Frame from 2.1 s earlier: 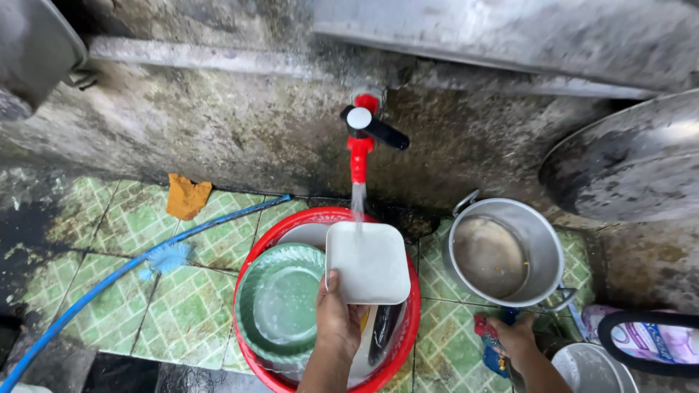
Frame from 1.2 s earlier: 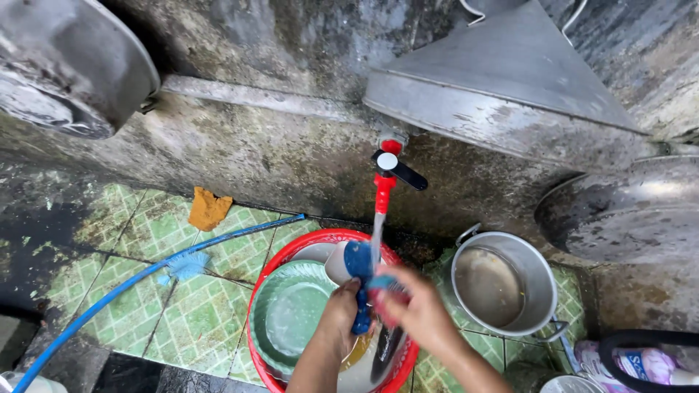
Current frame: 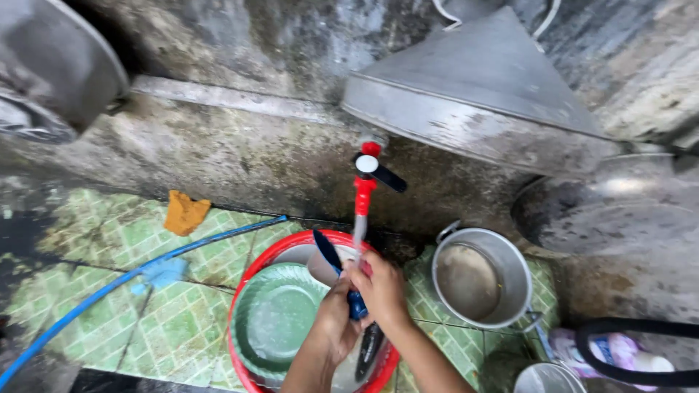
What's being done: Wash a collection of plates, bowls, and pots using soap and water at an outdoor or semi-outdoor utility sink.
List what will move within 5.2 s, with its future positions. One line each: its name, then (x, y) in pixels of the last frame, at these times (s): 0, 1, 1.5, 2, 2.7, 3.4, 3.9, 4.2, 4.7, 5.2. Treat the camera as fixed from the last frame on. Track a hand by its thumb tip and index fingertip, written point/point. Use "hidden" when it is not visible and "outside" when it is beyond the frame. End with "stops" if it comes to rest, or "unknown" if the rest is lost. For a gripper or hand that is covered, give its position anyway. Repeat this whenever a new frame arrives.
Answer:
blue plastic rice paddle: (337, 267) (345, 306) (360, 244) (355, 250) (384, 255) (382, 262) (372, 265) (370, 267) (363, 264) (371, 269)
red and blue sponge: (366, 267) (337, 242) (426, 308) (504, 366) (527, 359) (543, 364) (540, 378) (525, 357) (446, 287) (515, 341)
left hand: (347, 276)/(366, 274) (345, 278)/(351, 271) (354, 265)/(352, 269) (356, 259)/(351, 256) (379, 257)/(380, 278) (376, 263)/(378, 274) (366, 266)/(367, 272) (365, 271)/(362, 271) (355, 267)/(356, 277) (365, 276)/(366, 278)
right hand: (349, 266)/(360, 267) (324, 241)/(332, 238) unknown

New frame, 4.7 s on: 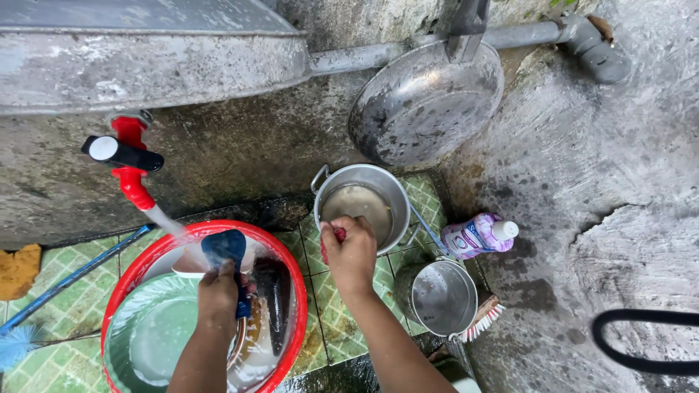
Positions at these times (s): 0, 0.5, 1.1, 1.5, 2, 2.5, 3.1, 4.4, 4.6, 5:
blue plastic rice paddle: (227, 255) (238, 257) (279, 254) (276, 253) (266, 251) (207, 264) (227, 309) (118, 376) stops
red and blue sponge: (332, 239) (413, 258) (437, 284) (429, 287) (431, 283) (431, 283) (431, 283) (431, 283) hidden hidden
left hand: (230, 260)/(238, 269) (245, 264)/(248, 265) (284, 265)/(288, 264) (282, 264)/(286, 264) (272, 262)/(275, 262) (221, 273)/(224, 272) (225, 286)/(233, 281) (198, 268)/(204, 258) (161, 281)/(173, 272) outside
right hand: (325, 224)/(332, 228) (404, 248)/(406, 248) (437, 270)/(444, 273) (428, 274)/(441, 268) (379, 266)/(389, 254) (239, 262)/(245, 246) (228, 265)/(222, 251) (224, 255)/(216, 251) (187, 274)/(179, 272) outside/(3, 374)

